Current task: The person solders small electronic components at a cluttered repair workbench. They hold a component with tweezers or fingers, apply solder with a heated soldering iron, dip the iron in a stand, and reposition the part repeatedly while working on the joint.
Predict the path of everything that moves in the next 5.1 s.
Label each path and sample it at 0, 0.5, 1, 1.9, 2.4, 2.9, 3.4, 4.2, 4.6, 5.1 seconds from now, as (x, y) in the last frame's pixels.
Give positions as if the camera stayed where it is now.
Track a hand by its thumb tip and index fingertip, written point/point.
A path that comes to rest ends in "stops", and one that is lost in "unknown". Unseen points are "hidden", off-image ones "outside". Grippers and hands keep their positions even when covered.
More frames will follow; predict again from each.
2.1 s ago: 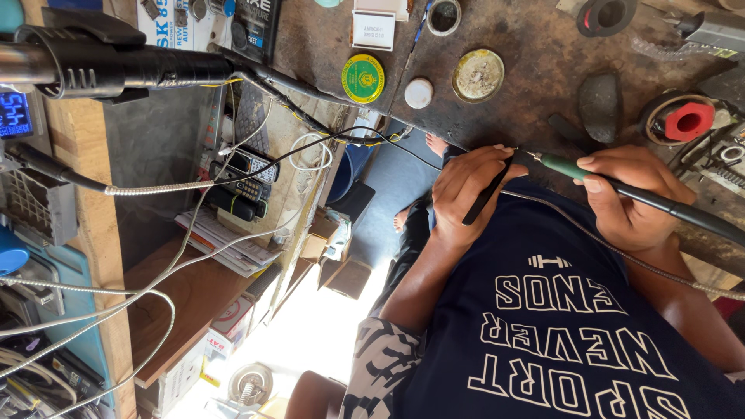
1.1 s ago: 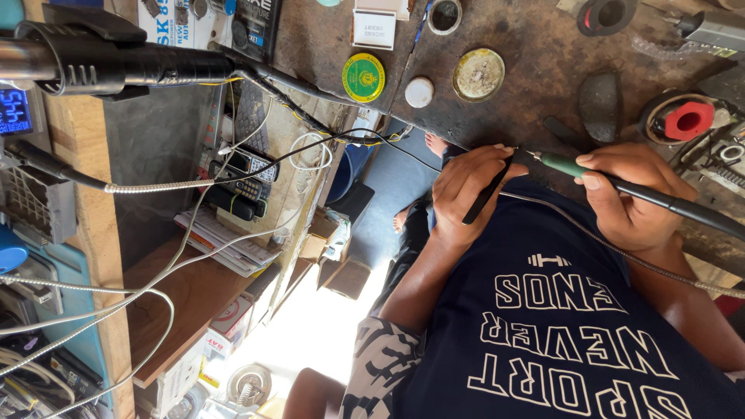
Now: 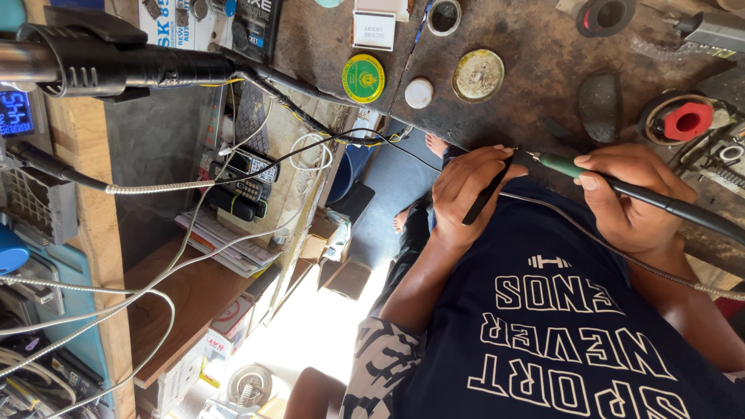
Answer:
green and black soldering iron: (611, 183) (611, 183) (611, 182) (611, 182) (628, 191) (621, 196) (612, 200) (575, 214) (551, 218) (574, 204)
black tweezers: (488, 191) (488, 191) (488, 191) (488, 191) (484, 191) (465, 190) (461, 193) (424, 152) (420, 188) (434, 181)
left hand: (524, 173)/(501, 163) (524, 172)/(501, 163) (525, 171)/(501, 163) (525, 172)/(501, 163) (522, 171)/(499, 161) (503, 171)/(481, 164) (497, 177)/(474, 168) (459, 155)/(444, 142) (462, 182)/(443, 169) (477, 175)/(458, 163)
right hand: (581, 172)/(591, 161) (580, 172)/(590, 161) (581, 171)/(594, 161) (584, 171)/(594, 161) (621, 190)/(629, 173) (609, 196)/(619, 176) (593, 200)/(597, 174) (563, 213)/(572, 190) (533, 213)/(543, 191) (554, 216)/(568, 180)

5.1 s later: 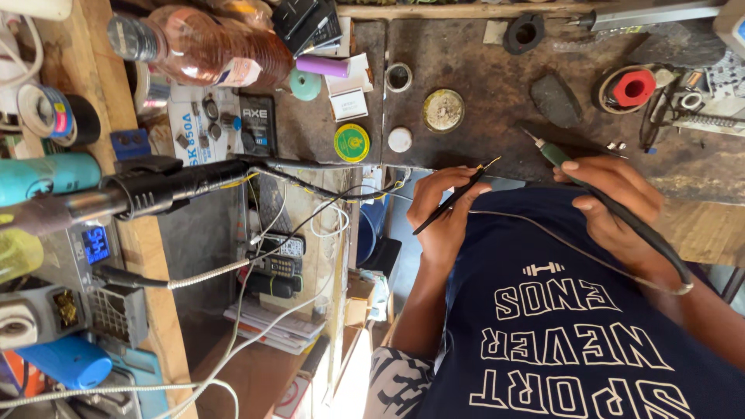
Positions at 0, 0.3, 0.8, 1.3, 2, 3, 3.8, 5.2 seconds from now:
green and black soldering iron: (585, 184) (592, 181) (602, 174) (603, 175) (597, 174) (550, 169) (544, 160) (564, 165)
black tweezers: (448, 203) (452, 205) (422, 233) (469, 197) (483, 198) (492, 202) (443, 203) (428, 149)
small component with thin yellow lead: (489, 164) (489, 164) (489, 164) (499, 160) (508, 157) (519, 161) (505, 161) (511, 158)
left hand: (486, 186)/(465, 180) (490, 185)/(469, 177) (457, 194)/(453, 191) (485, 173)/(478, 163) (499, 173)/(492, 170) (510, 185)/(508, 170) (473, 186)/(459, 178) (441, 126)/(431, 122)
right hand: (571, 200)/(571, 165) (576, 197)/(573, 165) (577, 186)/(573, 161) (578, 191)/(572, 164) (577, 195)/(570, 168) (525, 185)/(527, 167) (527, 176)/(523, 163) (533, 172)/(533, 168)

